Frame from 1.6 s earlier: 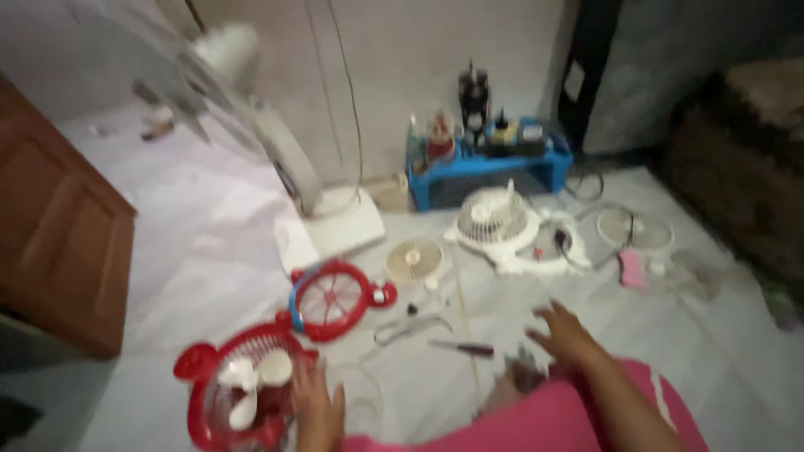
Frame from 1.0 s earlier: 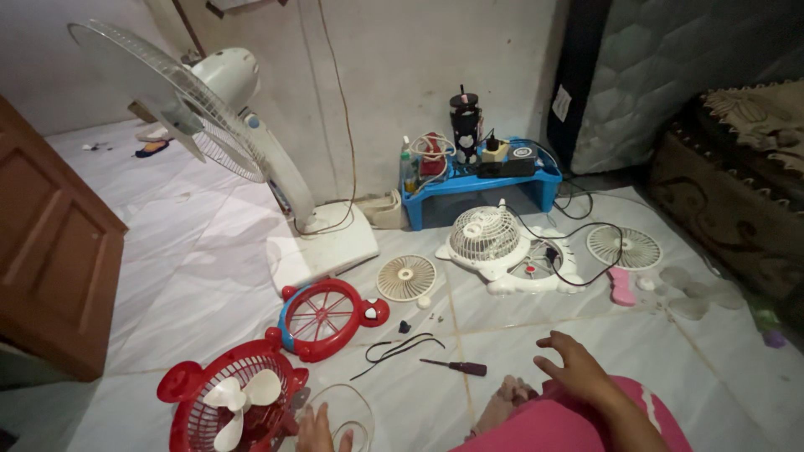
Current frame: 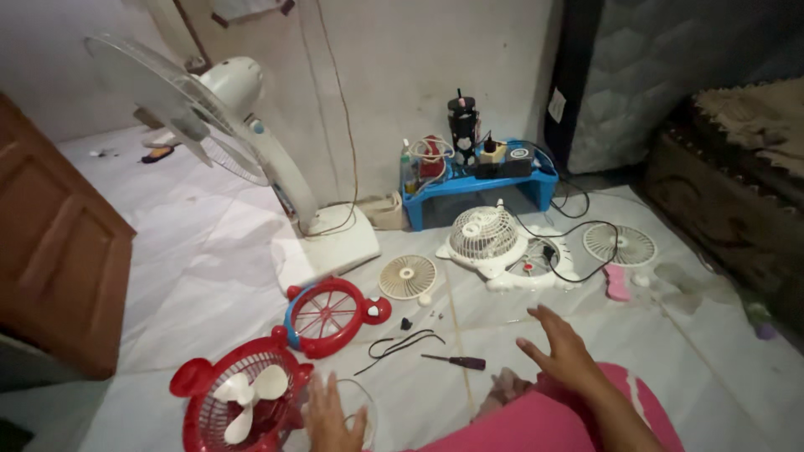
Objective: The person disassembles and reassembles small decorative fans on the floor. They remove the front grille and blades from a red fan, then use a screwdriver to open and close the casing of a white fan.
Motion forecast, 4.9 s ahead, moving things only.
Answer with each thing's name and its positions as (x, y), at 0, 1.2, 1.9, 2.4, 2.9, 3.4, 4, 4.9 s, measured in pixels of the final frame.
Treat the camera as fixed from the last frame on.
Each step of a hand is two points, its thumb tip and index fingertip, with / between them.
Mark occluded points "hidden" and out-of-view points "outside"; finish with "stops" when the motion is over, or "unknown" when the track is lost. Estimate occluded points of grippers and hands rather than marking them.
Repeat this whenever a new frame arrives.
white fan rear housing with cord: (484, 236) (484, 236) (484, 236) (500, 275) (495, 283) (535, 287) (575, 362) (539, 329)
translucent fan blade: (688, 288) (688, 288) (688, 288) (688, 288) (688, 288) (688, 288) (688, 288) (705, 333)
left hand: (364, 408)/(331, 370) (609, 318)/(570, 293) (535, 336)/(522, 325) (510, 317)/(499, 302) (519, 324)/(525, 333) (509, 312)/(490, 291) (521, 317)/(517, 320) (481, 296)/(480, 304)
right hand: (524, 346)/(534, 316) outside/(720, 424) (554, 365)/(560, 355) (527, 321)/(544, 310) (525, 304)/(521, 304) (595, 291)/(586, 292) (644, 329)/(623, 334) (720, 353)/(730, 360)

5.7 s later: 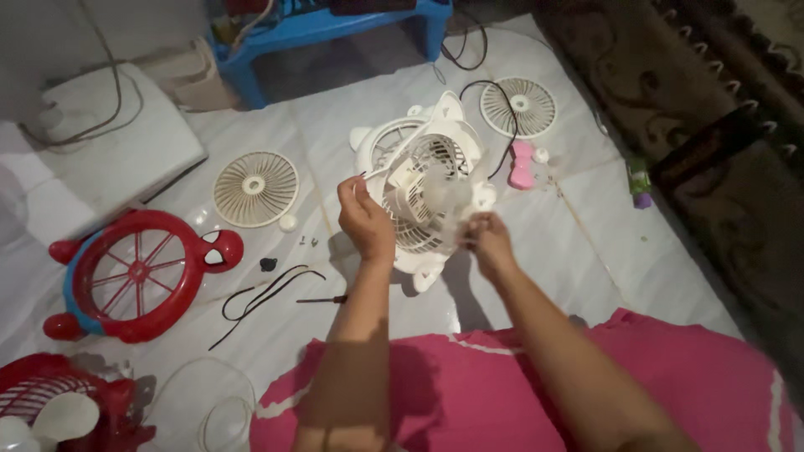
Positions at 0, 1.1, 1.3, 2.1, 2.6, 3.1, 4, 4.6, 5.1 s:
white fan rear housing with cord: (425, 191) (424, 188) (429, 186) (423, 187) (416, 176) (416, 176) (423, 188) (428, 188) (431, 185)
translucent fan blade: (462, 201) (438, 203) (434, 203) (468, 183) (463, 184) (457, 189) (431, 199) (432, 200) (423, 203)
left hand: (359, 185)/(359, 180) (377, 177)/(377, 173) (383, 177)/(382, 173) (417, 177)/(416, 168) (424, 175)/(424, 167) (421, 174)/(420, 167) (381, 181)/(382, 172) (382, 180)/(383, 172) (385, 187)/(387, 181)
right hand: (478, 219)/(475, 217) (451, 230)/(461, 195) (444, 224)/(454, 183) (484, 183)/(472, 181) (478, 186)/(467, 185) (467, 203)/(470, 182) (442, 212)/(453, 191) (440, 213)/(450, 190) (432, 217)/(442, 194)

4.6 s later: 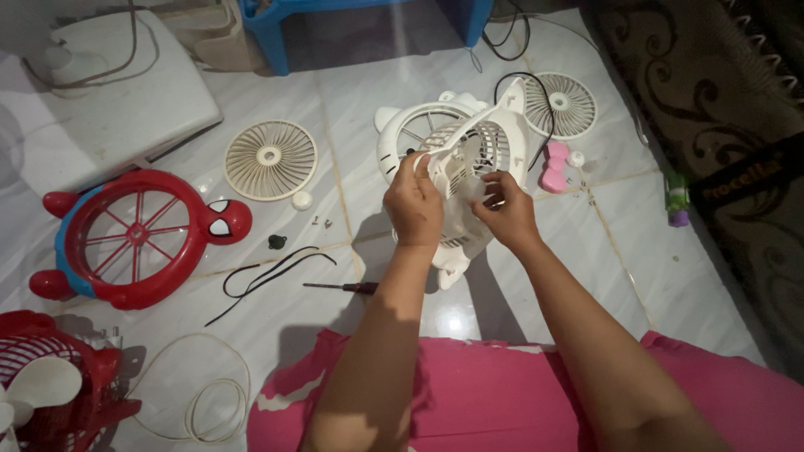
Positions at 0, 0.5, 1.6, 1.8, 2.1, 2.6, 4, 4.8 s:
white fan rear housing with cord: (471, 176) (476, 173) (476, 184) (472, 184) (471, 186) (474, 186) (472, 188) (461, 221)
white Hello Kitty fan front cover: (425, 133) (425, 133) (425, 133) (425, 133) (425, 133) (425, 133) (425, 133) (431, 162)
left hand: (422, 161)/(424, 153) (426, 169)/(428, 163) (425, 183)/(415, 177) (425, 186)/(414, 179) (431, 189)/(414, 190) (432, 185)/(416, 186) (427, 185)/(415, 187) (407, 246)/(405, 227)
right hand: (471, 204)/(485, 181) (462, 207)/(476, 184) (560, 171)/(563, 164) (562, 169)/(564, 160) (514, 171)/(516, 161) (474, 200)/(476, 171) (475, 175)/(504, 162) (478, 174)/(506, 148)

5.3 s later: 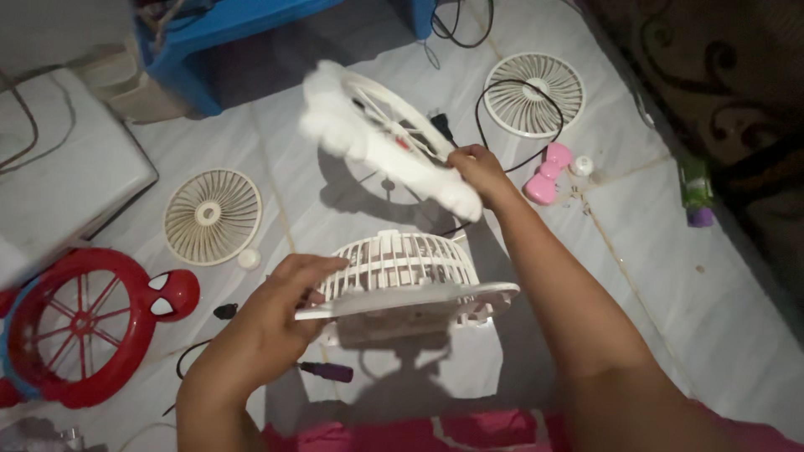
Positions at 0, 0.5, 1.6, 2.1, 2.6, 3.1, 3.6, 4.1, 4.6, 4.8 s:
white fan rear housing with cord: (402, 284) (381, 264) (393, 247) (388, 221) (387, 225) (377, 220) (372, 246) (374, 243) stops
white Hello Kitty fan front cover: (389, 141) (493, 72) (427, 320) (419, 364) (403, 346) (391, 343) (387, 360) (378, 407) stops
left hand: (320, 325)/(346, 274) (300, 231)/(293, 229) (318, 316)/(295, 283) (336, 328)/(308, 303) (324, 301)/(288, 273) (322, 295)/(297, 266) (320, 299)/(300, 271) stops
right hand: (449, 157)/(455, 151) (507, 110)/(499, 96) (502, 255)/(521, 227) (488, 245)/(507, 216) (482, 240)/(503, 208) (478, 246)/(500, 202) (486, 238)/(508, 178) (476, 240)/(476, 186) (481, 238)/(482, 200) (479, 242)/(479, 204)

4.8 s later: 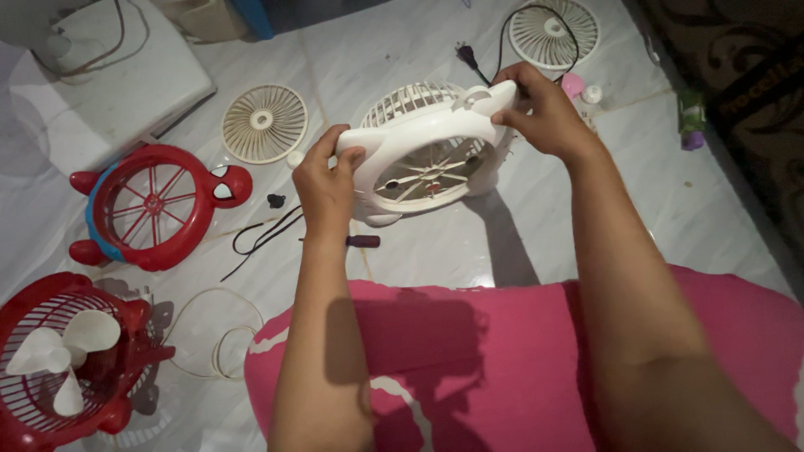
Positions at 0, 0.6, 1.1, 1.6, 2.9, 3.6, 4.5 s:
white fan rear housing with cord: (412, 108) (413, 101) (468, 94) (450, 112) (446, 116) (455, 107) (456, 108)
white Hello Kitty fan front cover: (427, 156) (426, 155) (418, 101) (419, 99) (415, 77) (424, 76) (426, 80)
purple-handled screwdriver: (358, 241) (358, 241) (358, 241) (358, 241) (527, 210) (617, 111) (600, 105)
left hand: (360, 150)/(345, 128) (357, 137)/(336, 113) (470, 192)/(423, 141) (404, 154)/(381, 116) (413, 128)/(384, 99) (413, 134)/(391, 108) (416, 135)/(393, 110)
right hand: (493, 120)/(496, 85) (495, 120)/(504, 88) (430, 155)/(452, 141) (430, 157)/(431, 162) (553, 218)/(559, 216) (595, 137)/(602, 139) (587, 131)/(593, 134)

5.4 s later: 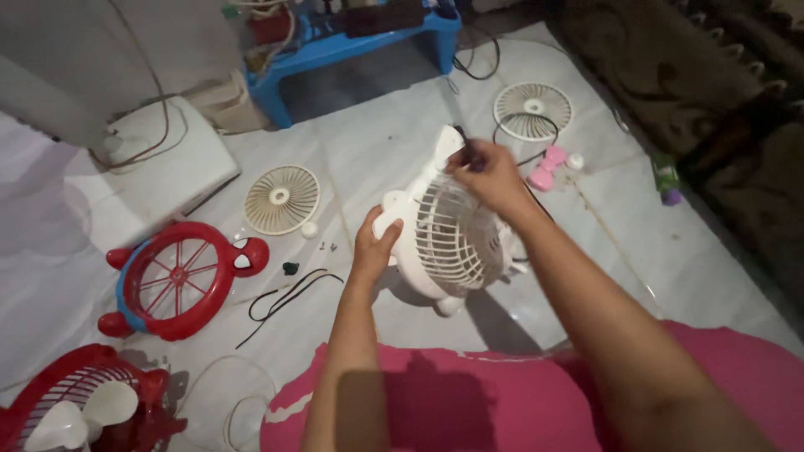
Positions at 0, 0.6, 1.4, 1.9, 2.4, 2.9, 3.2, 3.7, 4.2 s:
white fan rear housing with cord: (457, 234) (462, 238) (499, 252) (543, 258) (533, 255) (511, 235) (502, 224) (503, 225) (530, 225)
white Hello Kitty fan front cover: (412, 211) (406, 238) (431, 219) (447, 229) (458, 209) (476, 156) (386, 168) (362, 246) (362, 259)
purple-handled screwdriver: (469, 148) (383, 174) (398, 216) (611, 199) (618, 214) (606, 187) (596, 163) (503, 203) (548, 176)
left hand: (399, 222)/(393, 206) (387, 211)/(391, 205) (391, 225)/(396, 217) (410, 228)/(430, 231) (445, 242)/(457, 220) (479, 237)/(462, 181) (386, 192)/(384, 178) (440, 252)/(403, 242) (443, 242)/(442, 212)
right hand: (454, 170)/(456, 163) (410, 203)/(415, 198) (414, 222)/(415, 215) (602, 214)/(613, 217) (598, 217)/(597, 218) (529, 217)/(519, 218) (585, 156)/(581, 156) (512, 213)/(517, 206) (566, 208)/(571, 206)

